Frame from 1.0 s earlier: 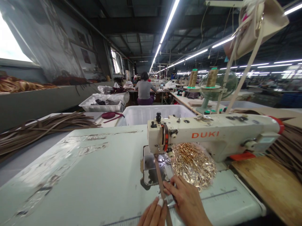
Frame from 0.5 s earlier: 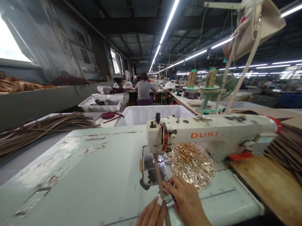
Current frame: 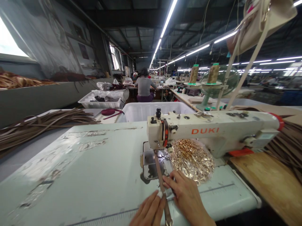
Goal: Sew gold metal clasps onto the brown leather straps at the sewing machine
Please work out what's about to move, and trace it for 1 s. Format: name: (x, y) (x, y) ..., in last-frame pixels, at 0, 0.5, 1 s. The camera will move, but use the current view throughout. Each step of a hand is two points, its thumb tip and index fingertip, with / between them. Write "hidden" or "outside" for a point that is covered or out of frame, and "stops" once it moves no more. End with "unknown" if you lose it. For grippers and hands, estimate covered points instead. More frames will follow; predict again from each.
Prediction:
brown leather strap with gold clasp: (159, 173) (158, 170) (156, 159)
metal thread snips: (169, 194) (169, 193) (167, 184)
left hand: (166, 219)/(165, 199) (161, 190)/(166, 187) (157, 164)/(159, 167)

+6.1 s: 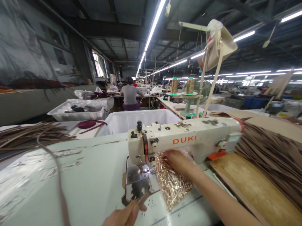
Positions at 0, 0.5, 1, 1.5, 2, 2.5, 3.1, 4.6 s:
brown leather strap: hidden hidden (53, 219) (60, 217) (53, 224) outside outside (16, 216)
gold metal clasp: hidden hidden (172, 161) (152, 198) (144, 216) (148, 219) (154, 224) (150, 197)
metal thread snips: hidden hidden (180, 158) (169, 202) outside (168, 207) outside hidden
right hand: (169, 159)/(166, 160) (168, 160)/(166, 159) (169, 163)/(170, 165) (153, 202)/(155, 204) outside/(142, 225) (155, 205)/(154, 204) outside/(147, 225) (140, 198)/(145, 205)

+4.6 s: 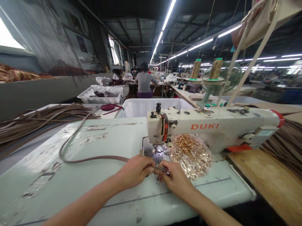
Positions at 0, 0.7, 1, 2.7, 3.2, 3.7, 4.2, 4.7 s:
brown leather strap: (71, 161) (81, 150) (82, 149) (105, 128) (105, 128) (105, 130) (104, 128) (102, 126)
gold metal clasp: (165, 171) (156, 156) (155, 158) (156, 159) (155, 156) (153, 157) hidden hidden
left hand: (152, 168)/(154, 173) (152, 156)/(152, 156) (149, 159)/(154, 159) (153, 153)/(157, 154) (152, 152)/(156, 154) (153, 148)/(158, 148) (153, 150)/(156, 150) (150, 152)/(153, 149)
right hand: (156, 170)/(160, 177) (161, 159)/(156, 162) (161, 159)/(156, 162) (165, 157)/(160, 156) (165, 150)/(164, 152) (156, 155)/(159, 147) (164, 163)/(160, 164) (170, 155)/(163, 151)

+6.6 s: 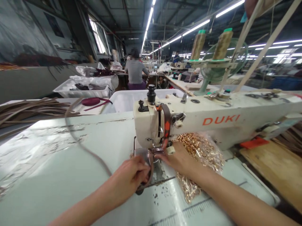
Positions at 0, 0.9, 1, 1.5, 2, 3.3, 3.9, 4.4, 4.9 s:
brown leather strap: (94, 156) (49, 208) (48, 206) (34, 199) (59, 202) (50, 212) (49, 212) (83, 208) (83, 211)
metal thread snips: (159, 151) (160, 155) (160, 155) (160, 157) (160, 154) (161, 151) (167, 158) (167, 161) (167, 164)
left hand: (148, 170)/(148, 183) (145, 158)/(146, 161) (144, 157)/(145, 161) (124, 146)/(125, 144) (145, 179)/(158, 163) (148, 177)/(157, 160) (154, 187)/(156, 160) (150, 194)/(156, 166) (150, 202)/(157, 168)
right hand: (159, 154)/(160, 151) (163, 158)/(155, 154) (160, 157)/(155, 153) (159, 159)/(165, 156) (164, 155)/(159, 153) (159, 153)/(158, 150) (171, 157)/(165, 158) (169, 158)/(165, 161) (168, 160)/(165, 163)

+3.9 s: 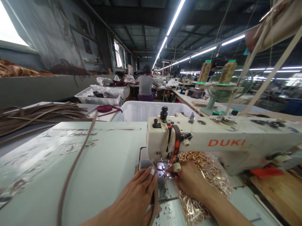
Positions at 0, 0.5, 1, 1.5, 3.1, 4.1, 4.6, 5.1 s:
brown leather strap: (60, 213) (87, 216) (87, 220) (81, 223) (162, 214) (161, 219) (161, 218) (161, 215)
metal thread snips: (171, 175) (171, 178) (170, 182) (171, 183) (172, 184) (170, 187) stops
left hand: (156, 206)/(160, 175) (151, 213)/(160, 182) (151, 223)/(160, 184) (146, 205)/(161, 184) unknown
right hand: (176, 174)/(169, 175) (174, 176)/(169, 179) (172, 178)/(169, 180) (171, 178)/(171, 182) (171, 183)/(172, 181) (175, 181)/(167, 184) (175, 181)/(167, 184) (173, 183)/(166, 185)

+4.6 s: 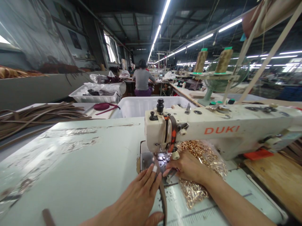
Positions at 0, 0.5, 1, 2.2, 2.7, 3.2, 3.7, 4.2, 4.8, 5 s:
brown leather strap: (164, 201) (164, 198) (163, 195) (162, 189) (161, 180) (158, 170) (156, 160) (154, 154) (139, 133) (131, 138)
left hand: (161, 216)/(163, 177) (161, 214)/(164, 177) (159, 212)/(164, 176) (161, 208)/(166, 177) (168, 207)/(167, 182) (163, 188)/(162, 179) (157, 164)/(157, 165) (156, 161)/(160, 155) (151, 163)/(156, 157) (145, 167)/(154, 157)

